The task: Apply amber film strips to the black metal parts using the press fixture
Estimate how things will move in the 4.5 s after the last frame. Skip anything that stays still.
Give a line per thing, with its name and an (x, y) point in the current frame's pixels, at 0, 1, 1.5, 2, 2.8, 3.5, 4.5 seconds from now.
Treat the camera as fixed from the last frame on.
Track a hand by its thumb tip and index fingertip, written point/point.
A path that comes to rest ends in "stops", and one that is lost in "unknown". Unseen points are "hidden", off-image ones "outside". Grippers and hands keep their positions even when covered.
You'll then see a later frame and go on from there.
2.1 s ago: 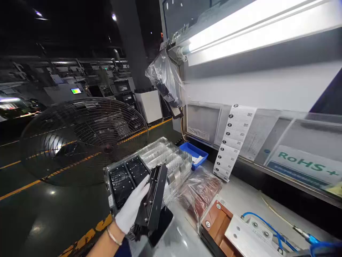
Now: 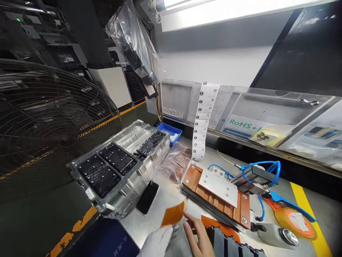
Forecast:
amber film strip: (173, 214) (182, 223) (188, 229) (232, 224) (227, 245) (225, 233) (219, 185)

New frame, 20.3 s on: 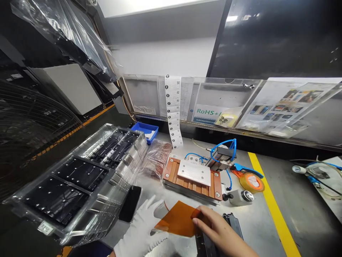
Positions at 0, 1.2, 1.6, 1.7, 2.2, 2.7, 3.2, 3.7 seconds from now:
amber film strip: (179, 219) (162, 232) (163, 230) (173, 215) (238, 205) (192, 229) (197, 202) (196, 174)
right hand: (195, 216)/(194, 219) (177, 229)/(173, 234) (179, 221)/(177, 225) (187, 214)/(184, 219) (248, 203)/(243, 202) (191, 213)/(190, 219) (217, 198)/(216, 209) (210, 174)/(216, 185)

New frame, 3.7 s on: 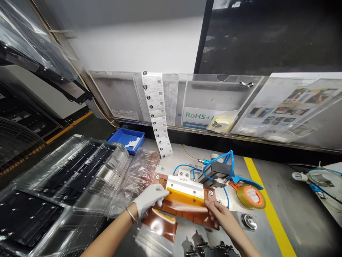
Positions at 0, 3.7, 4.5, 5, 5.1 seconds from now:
black metal part: hidden (186, 198) (186, 196) (182, 256) outside
left hand: (169, 192)/(163, 197) (190, 215)/(191, 203) (167, 192)/(167, 191) (144, 229)/(149, 226) (143, 235)/(148, 233)

